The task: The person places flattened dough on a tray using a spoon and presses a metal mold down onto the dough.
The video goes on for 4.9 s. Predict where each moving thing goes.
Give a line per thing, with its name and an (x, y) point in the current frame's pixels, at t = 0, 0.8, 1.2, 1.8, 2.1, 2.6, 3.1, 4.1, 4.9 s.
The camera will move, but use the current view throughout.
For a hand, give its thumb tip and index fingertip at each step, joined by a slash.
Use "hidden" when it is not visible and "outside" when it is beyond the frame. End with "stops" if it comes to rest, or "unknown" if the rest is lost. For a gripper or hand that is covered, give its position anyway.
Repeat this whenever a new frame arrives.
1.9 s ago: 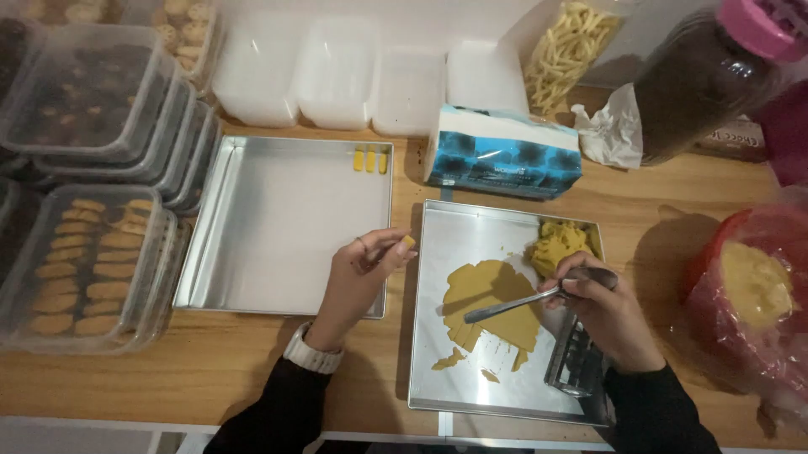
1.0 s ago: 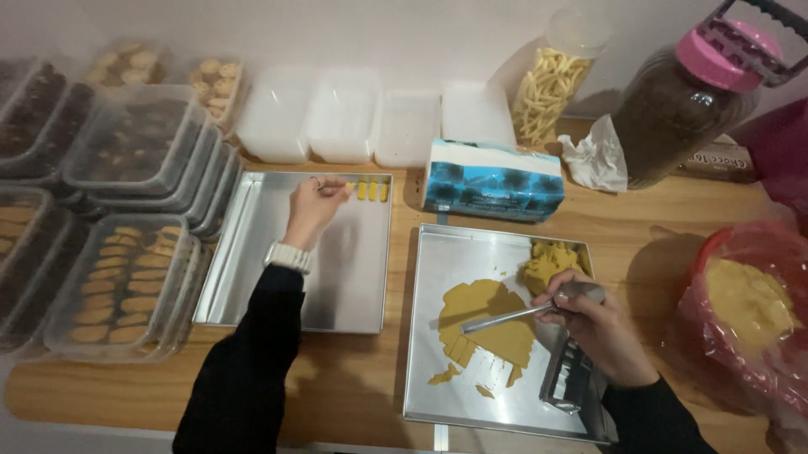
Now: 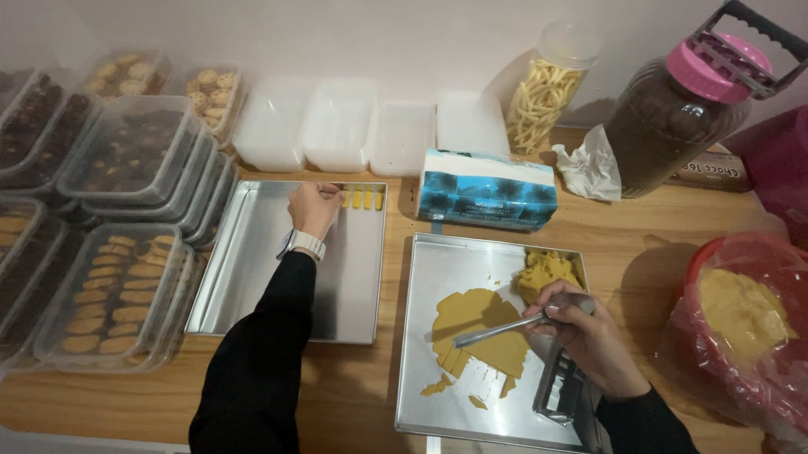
metal spoon: (526, 322) (525, 321) (524, 320) (523, 319) (523, 320) (527, 305) (545, 306) (535, 301) (514, 323)
left hand: (343, 194)/(339, 195) (341, 194)/(337, 195) (346, 211)/(336, 195) (347, 205)/(335, 192) (348, 204)/(335, 193) (337, 191)/(326, 178) (481, 332)/(490, 324) (468, 312)/(451, 320) (462, 310)/(455, 309)
right hand: (547, 309)/(541, 305) (547, 309)/(539, 304) (546, 308)/(538, 303) (544, 307)/(537, 301) (545, 307)/(537, 301) (550, 294)/(548, 284) (573, 286)/(577, 277) (531, 298)/(526, 297) (506, 324)/(501, 317)

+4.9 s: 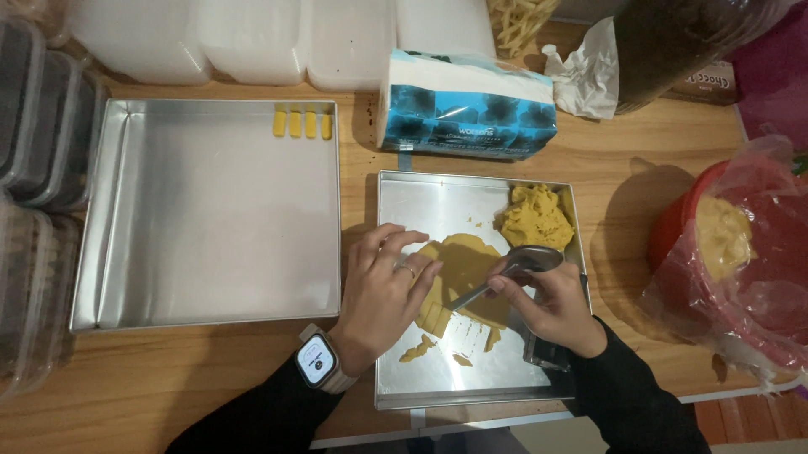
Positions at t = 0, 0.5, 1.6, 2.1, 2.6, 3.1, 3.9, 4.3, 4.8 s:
metal spoon: (500, 279) (497, 280) (498, 282) (498, 282) (495, 287) (493, 286) (496, 273) (497, 271) (499, 262)

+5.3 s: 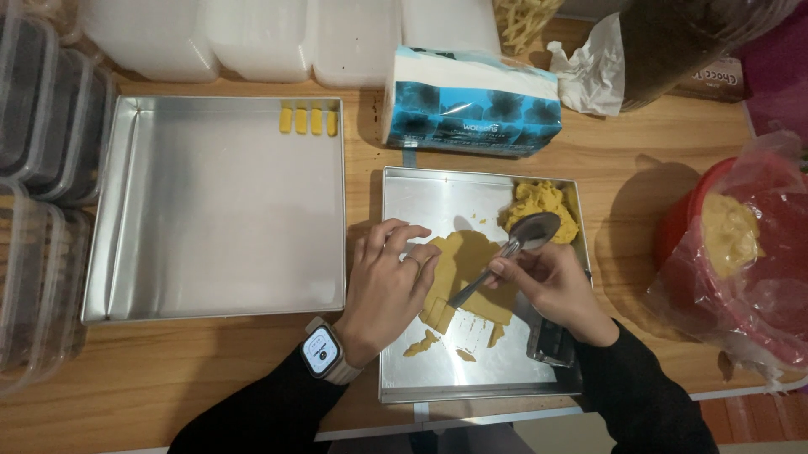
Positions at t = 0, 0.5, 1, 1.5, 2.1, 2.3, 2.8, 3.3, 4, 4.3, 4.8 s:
right hand: (492, 265)/(485, 267) (487, 264)/(482, 267) (490, 264)/(484, 267) (490, 266)/(484, 269) (486, 266)/(482, 272) (485, 265)/(480, 274) (486, 268)/(482, 274) (484, 272)/(479, 274) (481, 274)/(476, 274) (495, 256)/(482, 260) (520, 233)/(516, 221)

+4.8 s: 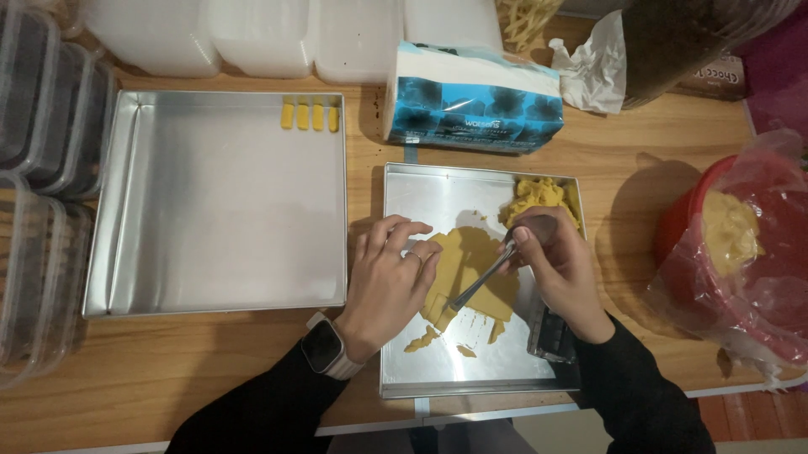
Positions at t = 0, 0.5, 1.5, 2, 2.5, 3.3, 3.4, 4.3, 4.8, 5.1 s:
metal spoon: (500, 260) (500, 260) (495, 265) (494, 265) (495, 265) (528, 234) (528, 233) (520, 234) (529, 240) (526, 250)
small rectangular yellow dough piece: (446, 319) (445, 321) (441, 327) (442, 327) (442, 327) (455, 273) (453, 270) (444, 268) (466, 291) (472, 325)
left hand: (434, 257)/(435, 255) (435, 256)/(435, 255) (434, 258)/(434, 254) (433, 256)/(433, 255) (433, 257)/(434, 255) (469, 292)/(451, 238) (468, 286)/(453, 243) (456, 270)/(453, 256) (473, 305)/(476, 262) (472, 360)/(493, 301)
right hand: (522, 231)/(517, 218) (520, 232)/(514, 225) (511, 238)/(506, 228) (508, 237)/(504, 229) (507, 238)/(503, 228) (566, 207)/(569, 197) (565, 209)/(570, 197) (549, 215)/(554, 203) (555, 211)/(563, 201) (538, 217)/(539, 200)

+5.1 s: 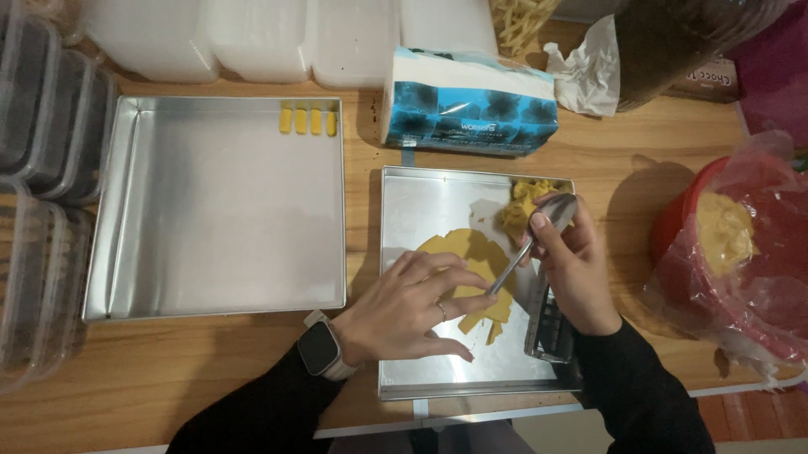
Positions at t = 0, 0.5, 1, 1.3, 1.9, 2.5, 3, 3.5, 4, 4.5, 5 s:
metal spoon: (524, 251) (521, 254) (524, 252) (524, 251) (525, 251) (521, 253) (497, 283) (491, 288) (498, 280) (523, 242) (524, 236)
small rectangular yellow dough piece: (471, 322) (471, 322) (472, 316) (471, 315) (472, 315) (476, 325) (479, 361) (471, 365) (471, 356) (457, 286) (453, 275)
left hand: (471, 360)/(491, 301) (471, 355)/(488, 310) (474, 351)/(489, 296) (470, 333)/(482, 300) (472, 341)/(490, 295) (470, 356)/(489, 310) (464, 379)/(496, 346) (464, 380)/(497, 357) (472, 383)/(508, 305) (455, 285)/(455, 239) (451, 275)/(451, 255)
right hand: (535, 217)/(536, 201) (531, 220)/(530, 198) (540, 216)/(539, 196) (542, 215)/(541, 196) (540, 216)/(540, 196) (530, 218)/(529, 197) (495, 248)/(489, 255) (494, 253)/(484, 254) (504, 243)/(491, 238) (552, 212)/(550, 190) (554, 210)/(555, 188)

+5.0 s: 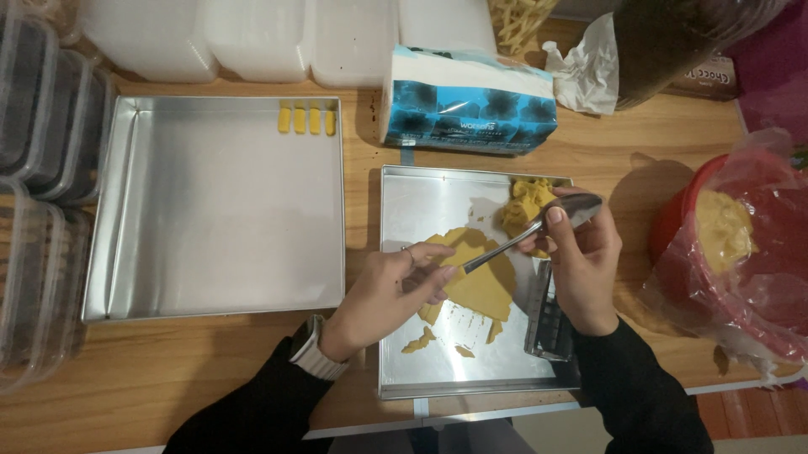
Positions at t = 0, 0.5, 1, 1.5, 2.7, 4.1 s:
metal spoon: (525, 235) (531, 234) (535, 232) (536, 233) (546, 230) (547, 243)
small rectangular yellow dough piece: (454, 274) (451, 266) (449, 260) (446, 262) (278, 120) (274, 126)
left hand: (452, 274)/(452, 254) (446, 278)/(445, 255) (445, 272)/(442, 248) (445, 269)/(447, 251) (283, 138)/(276, 127) (270, 125)/(266, 126)
right hand: (555, 209)/(556, 186) (564, 211)/(566, 189) (572, 213)/(579, 193) (568, 211)/(577, 192) (588, 215)/(595, 198) (584, 228)/(589, 210)

